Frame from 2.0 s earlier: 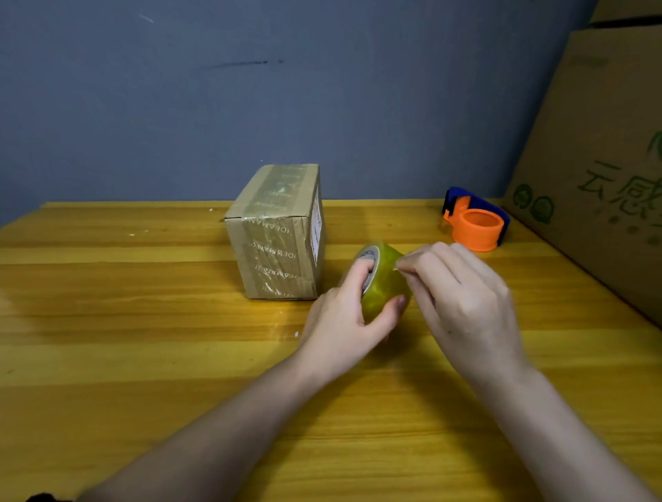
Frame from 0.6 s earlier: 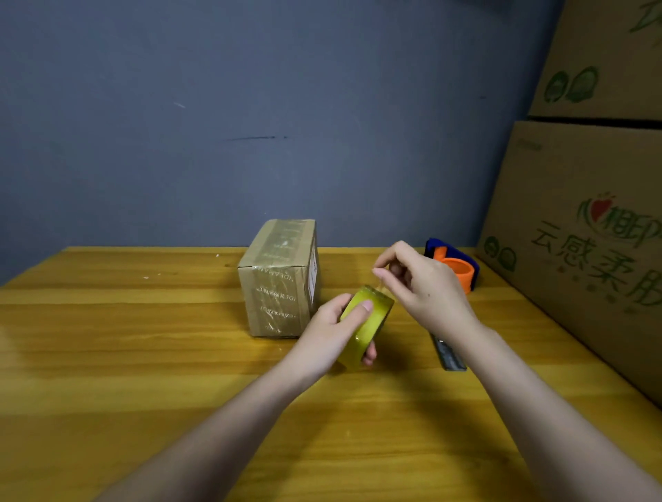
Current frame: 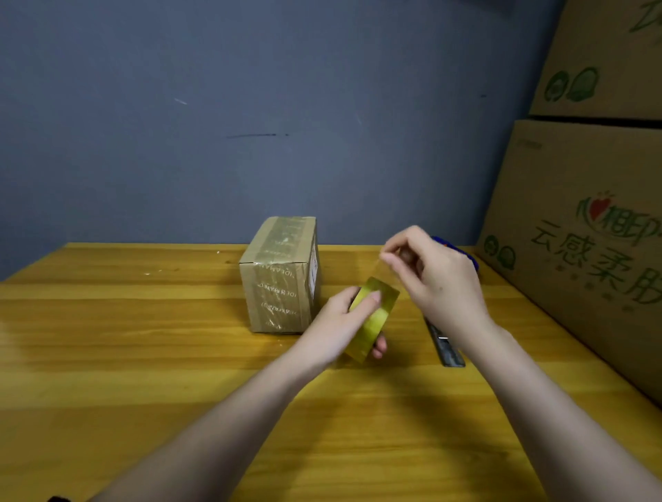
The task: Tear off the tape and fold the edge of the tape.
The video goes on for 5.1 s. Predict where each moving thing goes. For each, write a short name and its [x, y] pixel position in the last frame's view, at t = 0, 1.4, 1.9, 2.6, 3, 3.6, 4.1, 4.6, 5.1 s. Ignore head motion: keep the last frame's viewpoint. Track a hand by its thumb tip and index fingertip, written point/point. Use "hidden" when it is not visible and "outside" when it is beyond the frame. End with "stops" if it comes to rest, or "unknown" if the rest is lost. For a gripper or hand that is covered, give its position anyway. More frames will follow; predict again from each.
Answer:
yellow tape roll: [369, 319] [369, 341] [362, 342] [368, 342] [366, 341] [358, 338] stops
left hand: [382, 294]/[384, 308] [372, 305]/[349, 310] [369, 255]/[366, 251] [367, 249]/[362, 249] [358, 236]/[360, 244] [357, 240]/[358, 221] [357, 241]/[348, 230] [361, 240]/[345, 225] [355, 247]/[355, 240]
right hand: [383, 254]/[387, 252] [374, 244]/[375, 243] [364, 239]/[363, 235] [381, 257]/[384, 244] [379, 253]/[379, 253] [388, 246]/[381, 247] [386, 248]/[396, 240] [390, 251]/[386, 247] [375, 258]/[372, 251]

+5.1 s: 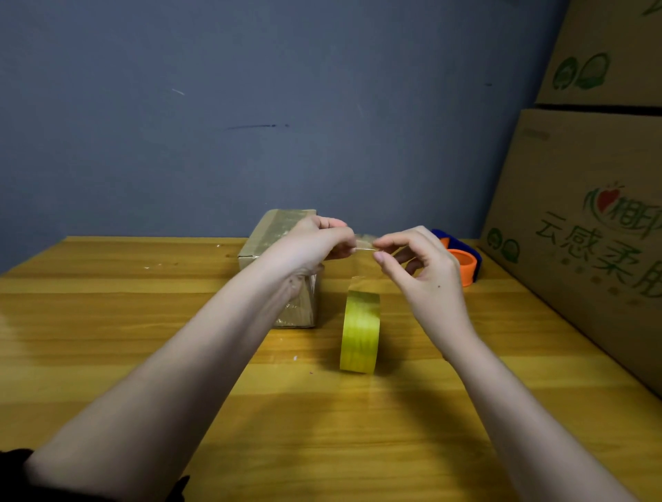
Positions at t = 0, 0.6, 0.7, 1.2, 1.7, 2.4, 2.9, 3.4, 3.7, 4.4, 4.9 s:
yellow tape roll: [361, 332] [359, 331] [359, 332] [359, 333] [358, 334] [362, 336] [364, 338] [358, 338] [360, 339] [364, 319] [360, 301]
left hand: [356, 239]/[356, 232] [360, 242]/[350, 227] [359, 244]/[347, 227] [357, 241]/[362, 236] [364, 246]/[366, 248] [363, 248]/[368, 249] [357, 246]/[362, 256] [348, 261]/[334, 275] [374, 320]/[346, 312] [369, 287]/[380, 319] [364, 281]/[371, 305]
right hand: [377, 250]/[374, 244] [378, 247]/[379, 247] [379, 248]/[379, 248] [379, 247]/[378, 248] [374, 248]/[377, 249] [380, 252]/[372, 255] [379, 254]/[376, 257] [374, 258]/[372, 261] [383, 249]/[381, 254] [397, 238]/[394, 245] [389, 244]/[386, 254]

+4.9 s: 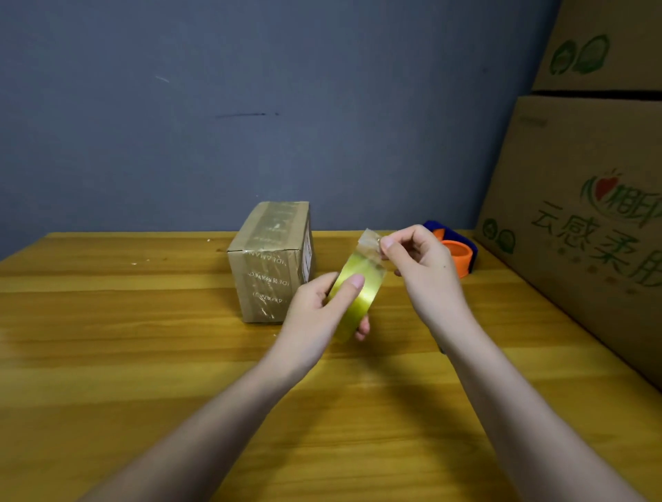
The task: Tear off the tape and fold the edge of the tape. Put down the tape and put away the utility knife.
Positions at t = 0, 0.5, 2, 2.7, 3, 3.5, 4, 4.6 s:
yellow tape roll: [355, 296] [352, 286] [362, 317] [399, 242] [401, 241] [403, 246] [404, 249] [404, 252]
left hand: [359, 275]/[366, 300] [355, 274]/[358, 303] [375, 317]/[367, 325] [390, 261]/[392, 238] [399, 257]/[392, 235] [397, 264]/[390, 246] [391, 272]/[392, 243] [427, 339]/[410, 305]
right hand: [384, 236]/[381, 246] [373, 237]/[372, 247] [376, 260]/[354, 271] [402, 264]/[406, 238] [401, 252]/[412, 234] [403, 260]/[412, 241] [411, 260]/[417, 239] [416, 314]/[444, 318]

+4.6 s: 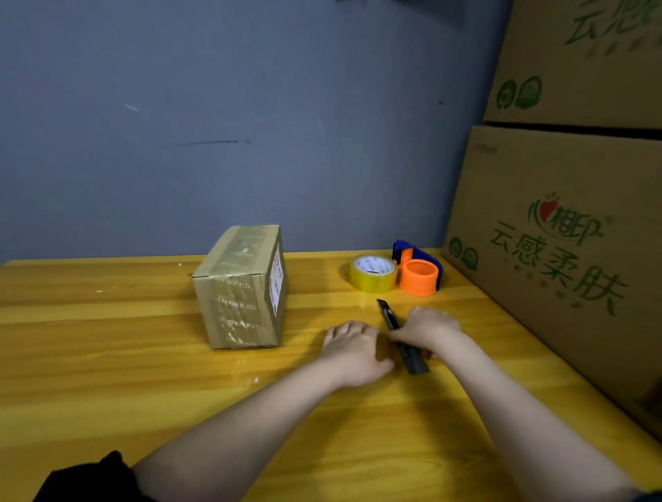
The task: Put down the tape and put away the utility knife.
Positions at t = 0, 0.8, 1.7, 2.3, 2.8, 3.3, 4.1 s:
black and silver utility knife: [401, 336] [340, 291] [340, 298] [336, 310] [344, 305] [339, 305] [338, 306]
left hand: [393, 358]/[377, 324] [342, 330]/[336, 295] [335, 317]/[342, 325] [334, 318]/[343, 316] [340, 319]/[339, 328] [331, 311]/[332, 327] [329, 321]/[336, 333]
right hand: [383, 333]/[410, 335] [327, 300]/[331, 309] [337, 294]/[330, 323] [325, 308]/[312, 304] [335, 298]/[330, 300] [329, 302]/[318, 305] [325, 306]/[319, 304]

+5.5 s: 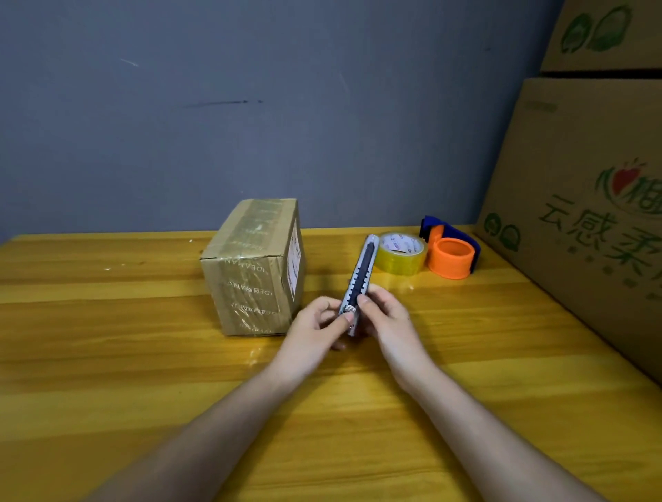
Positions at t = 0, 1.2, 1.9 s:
black and silver utility knife: [359, 285] [360, 267] [360, 268]
left hand: [351, 315]/[353, 310] [348, 274]/[355, 261] [356, 290]/[345, 276]
right hand: [355, 299]/[347, 295] [353, 267]/[366, 267] [354, 269]/[372, 271]

